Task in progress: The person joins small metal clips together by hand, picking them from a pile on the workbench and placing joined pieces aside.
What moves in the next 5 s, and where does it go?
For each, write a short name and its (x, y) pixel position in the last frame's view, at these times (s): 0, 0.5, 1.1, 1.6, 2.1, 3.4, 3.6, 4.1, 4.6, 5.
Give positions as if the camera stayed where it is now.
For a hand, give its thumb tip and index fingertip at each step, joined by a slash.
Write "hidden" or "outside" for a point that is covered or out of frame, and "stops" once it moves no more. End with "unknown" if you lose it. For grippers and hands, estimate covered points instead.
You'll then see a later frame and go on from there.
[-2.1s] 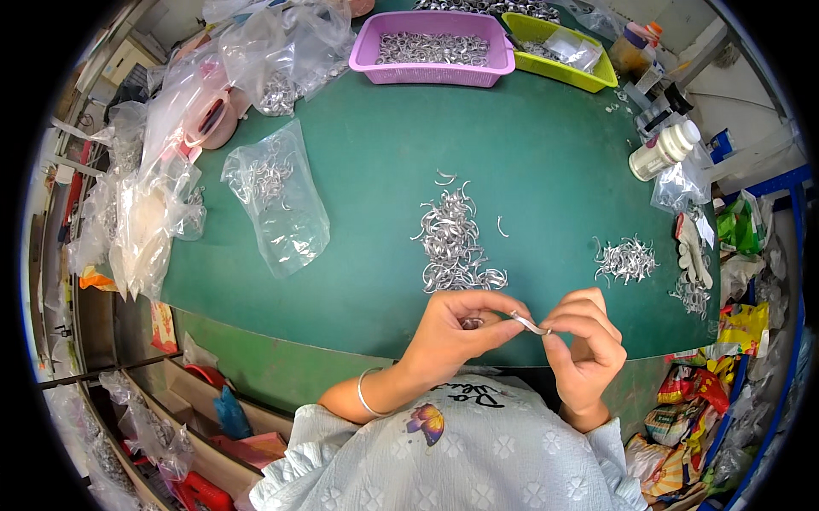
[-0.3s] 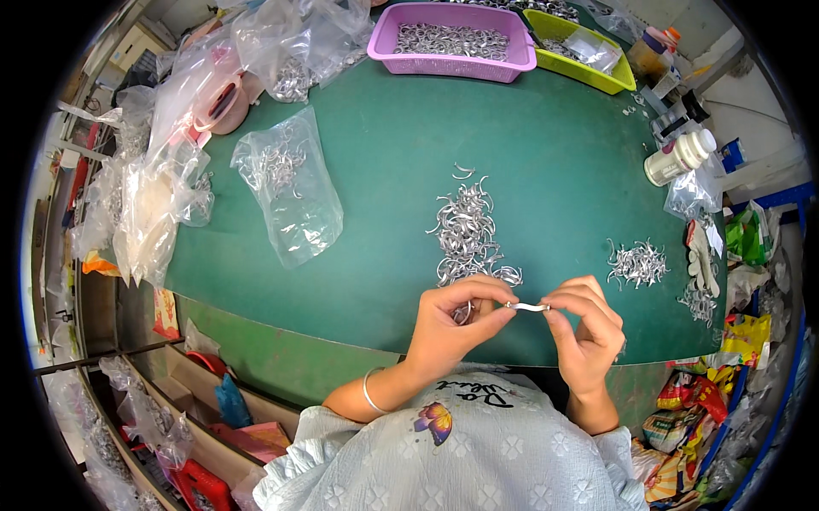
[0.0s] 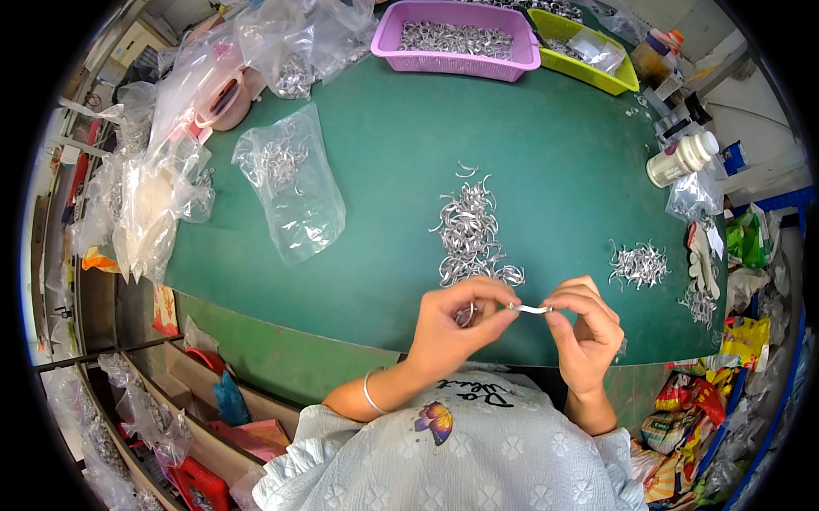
bunch of curved metal clips: (465, 314) (452, 302) (457, 312) (462, 322) (484, 303) (485, 317) (484, 320) (487, 326) hidden hidden
curved metal clip: (531, 309) (501, 290) (525, 307) (518, 298) hidden hidden hidden hidden hidden hidden
curved metal clip: hidden hidden (521, 277) (537, 278) (527, 306) (536, 325) (536, 329) (537, 338) (535, 338) (545, 328)
left hand: (506, 313)/(511, 306) (483, 293)/(488, 286) (500, 320)/(504, 311) (497, 309)/(496, 304) (513, 300)/(523, 290) (518, 318)/(533, 311) (519, 320)/(534, 314) (520, 330)/(538, 325) (518, 330)/(541, 338) (525, 317)/(548, 321)
right hand: (543, 310)/(548, 302) (526, 285)/(528, 271) (525, 282)/(529, 277) (544, 297)/(547, 290) (541, 324)/(543, 313) (537, 341)/(547, 328) (533, 348)/(543, 335) (531, 354)/(546, 340) (527, 356)/(535, 342) (540, 337)/(553, 331)

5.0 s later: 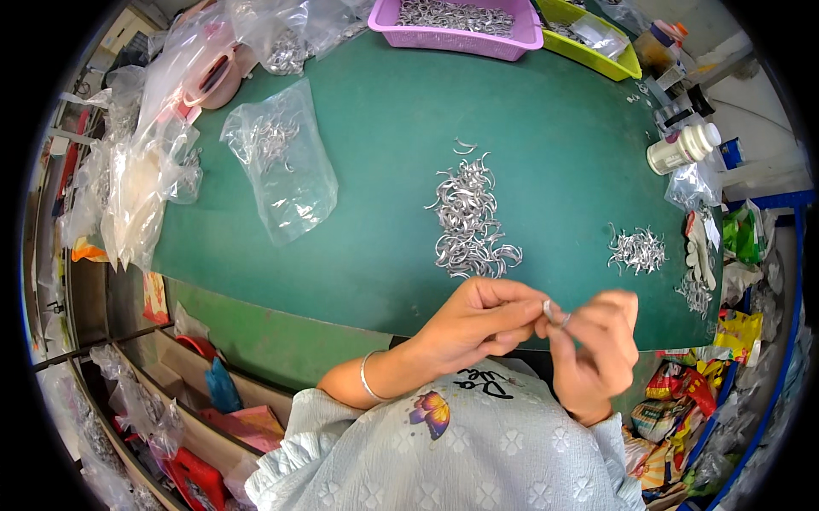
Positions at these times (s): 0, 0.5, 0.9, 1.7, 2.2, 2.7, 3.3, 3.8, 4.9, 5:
bunch of curved metal clips: hidden hidden hidden (462, 300) (466, 294) (469, 299) (441, 299) (448, 296) (484, 300) (487, 303)
curved metal clip: (552, 312) (610, 249) hidden hidden hidden hidden hidden hidden hidden hidden
curved metal clip: hidden hidden hidden (514, 267) (521, 290) (518, 303) (619, 257) hidden hidden hidden
curved metal clip: hidden hidden hidden hidden hidden hidden hidden (529, 245) (533, 296) (534, 301)
left hand: (531, 299)/(554, 304) (436, 260)/(448, 245) (465, 293)/(478, 283) (503, 300)/(497, 267) (498, 292)/(501, 282) (498, 298)/(511, 292) (457, 260)/(470, 252) (457, 262)/(477, 256) (518, 298)/(524, 286) (520, 305)/(528, 294)
right hand: (546, 321)/(561, 315) (613, 255)/(617, 245) (482, 275)/(474, 249) (518, 262)/(513, 255) (522, 299)/(528, 284) (520, 318)/(531, 305) (624, 263)/(628, 259) (531, 249)/(540, 250) (534, 312)/(541, 298) (538, 313)/(547, 301)

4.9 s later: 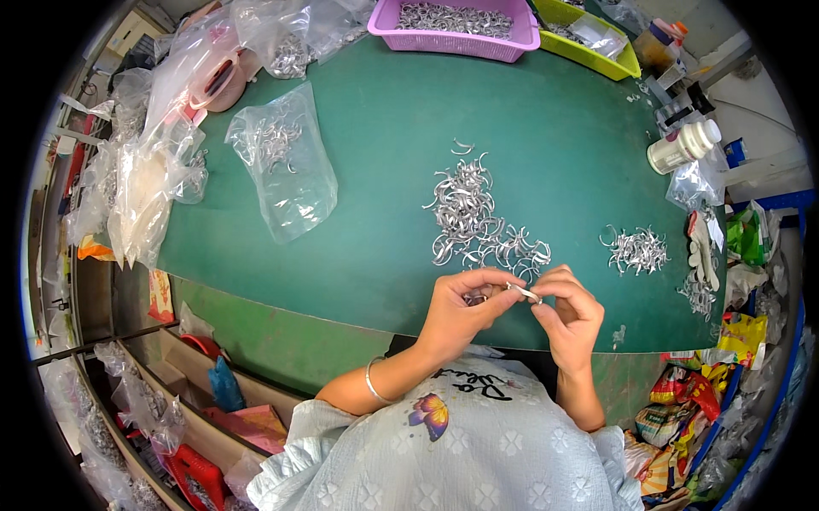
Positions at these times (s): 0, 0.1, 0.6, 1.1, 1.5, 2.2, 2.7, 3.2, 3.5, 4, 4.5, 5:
curved metal clip: (526, 293) (527, 297) (610, 250) hidden hidden hidden hidden hidden hidden hidden hidden hidden
curved metal clip: hidden hidden hidden hidden (540, 247) (527, 278) (527, 285) hidden hidden hidden hidden hidden
curved metal clip: hidden hidden hidden hidden hidden hidden (549, 256) (549, 256) (549, 256) (558, 255) (554, 269) (552, 283)
left hand: (512, 295)/(517, 283) (513, 301)/(521, 291) (474, 269)/(489, 262) (473, 271)/(487, 267) (483, 269)/(494, 262) (512, 289)/(517, 273) (505, 287)/(511, 275) (476, 251)/(488, 247) (462, 256)/(479, 255) (507, 275)/(508, 264) (530, 283)/(530, 273) (527, 294)/(528, 284)
right hand: (527, 309)/(534, 294) (531, 309)/(539, 297) (611, 257)/(618, 251) (545, 248)/(542, 239) (550, 255)/(553, 251) (531, 266)/(532, 254) (534, 290)/(535, 280) (515, 56)/(512, 47) (549, 229)/(547, 212) (556, 250)/(557, 249) (550, 274)/(565, 268) (550, 290)/(557, 276)

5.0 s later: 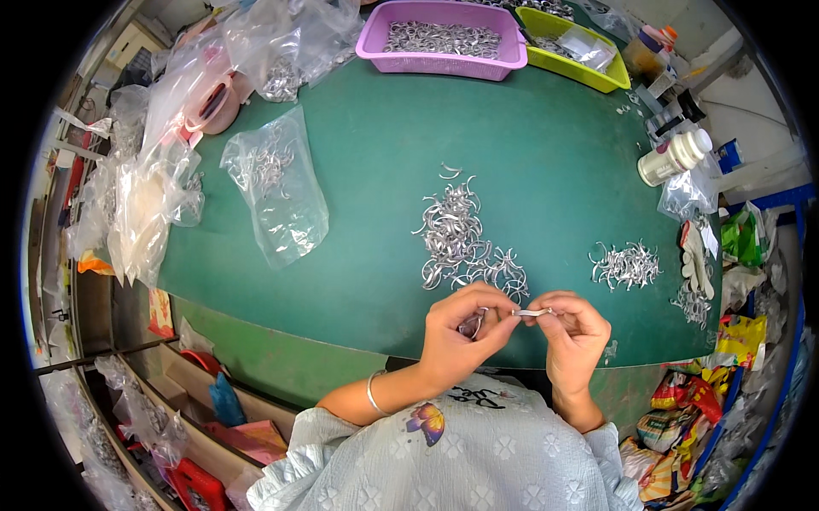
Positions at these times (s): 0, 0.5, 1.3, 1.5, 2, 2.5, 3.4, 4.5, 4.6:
bunch of curved metal clips: (471, 324) (471, 325) (455, 312) (457, 311) (463, 308) (466, 311) (449, 314) (458, 315) (459, 315)
curved metal clip: hidden hidden (528, 285) (526, 286) (512, 303) (514, 313) hidden hidden hidden
curved metal clip: hidden hidden hidden hidden hidden hidden (521, 271) (509, 311) (509, 311)
left hand: (511, 319)/(512, 309) (510, 317)/(515, 308) (469, 276)/(481, 271) (487, 292)/(497, 279) (495, 304)/(500, 297) (496, 310)/(505, 303) (462, 285)/(474, 268) (492, 309)/(498, 305) (492, 310)/(499, 305)
right hand: (535, 314)/(541, 301) (527, 314)/(525, 300) (538, 286)/(539, 283) (533, 283)/(534, 283) (522, 307)/(527, 298) (520, 320)/(528, 312) (528, 275)/(532, 278) (515, 318)/(524, 308) (514, 319)/(524, 309)

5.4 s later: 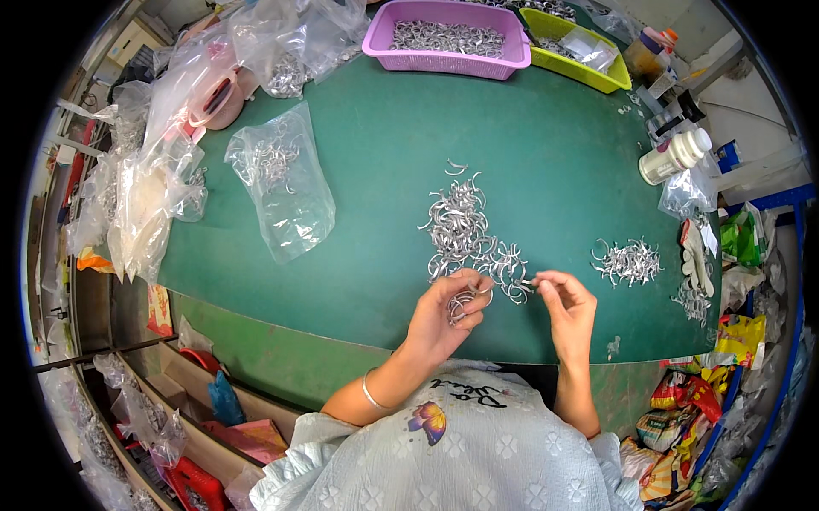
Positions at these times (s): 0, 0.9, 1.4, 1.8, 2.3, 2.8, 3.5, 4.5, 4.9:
bunch of curved metal clips: (459, 307) (469, 308) (468, 314) (468, 324) (459, 311) (472, 314) (473, 308) (468, 322) (473, 315)
curved metal clip: (529, 282) (520, 302) (521, 308) (523, 311) hidden hidden hidden hidden hidden
curved metal clip: hidden hidden hidden hidden (524, 278) (525, 278) (524, 310) (524, 314) (526, 323)
left hand: (467, 280)/(476, 285) (504, 305)/(507, 294) (503, 312)/(505, 304) (506, 323)/(508, 313) (462, 280)/(466, 295) (487, 283)/(502, 285) (504, 307)/(508, 298) (506, 326)/(510, 312) (505, 319)/(507, 319)
right hand: (539, 285)/(538, 279) (531, 305)/(529, 294) (532, 310)/(533, 301) (530, 311)/(528, 302) (542, 289)/(545, 272) (530, 288)/(536, 280) (534, 313)/(543, 302) (536, 318)/(548, 301) (540, 318)/(546, 310)

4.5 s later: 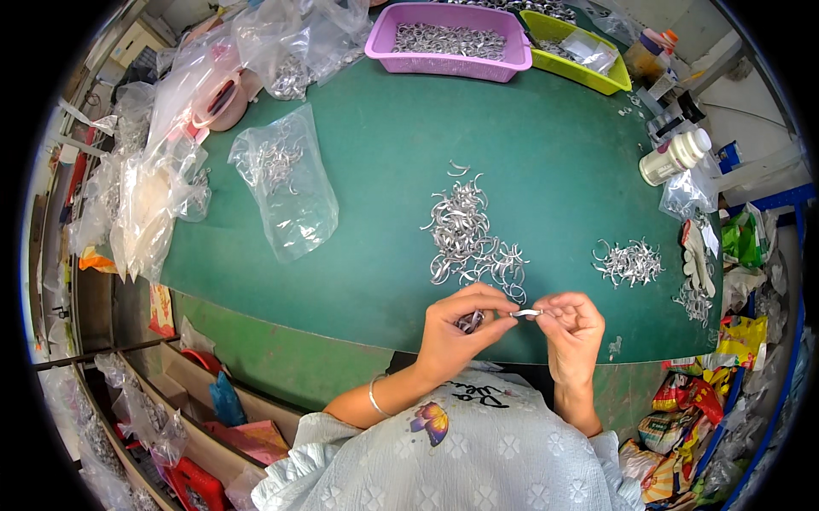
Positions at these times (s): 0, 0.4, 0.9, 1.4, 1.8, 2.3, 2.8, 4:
bunch of curved metal clips: (470, 322) (475, 315) (481, 321) (474, 310) (469, 301) (471, 311) (472, 313) (470, 307)
curved metal clip: hidden hidden (526, 261) (520, 299) (519, 299) (522, 313) (520, 316) hidden
left hand: (508, 325)/(512, 311) (506, 318)/(509, 318) (485, 291)/(485, 307) (500, 283)/(512, 278) (502, 301)/(507, 294) (503, 310)/(513, 303) (502, 312)/(515, 306) (502, 304)/(505, 285)
right hand: (538, 318)/(550, 300) (541, 318)/(548, 309) (535, 264)/(538, 255) (537, 304)/(538, 300) (531, 309)/(536, 298) (528, 321)/(535, 311) (527, 326)/(535, 316) (524, 292)/(528, 288)

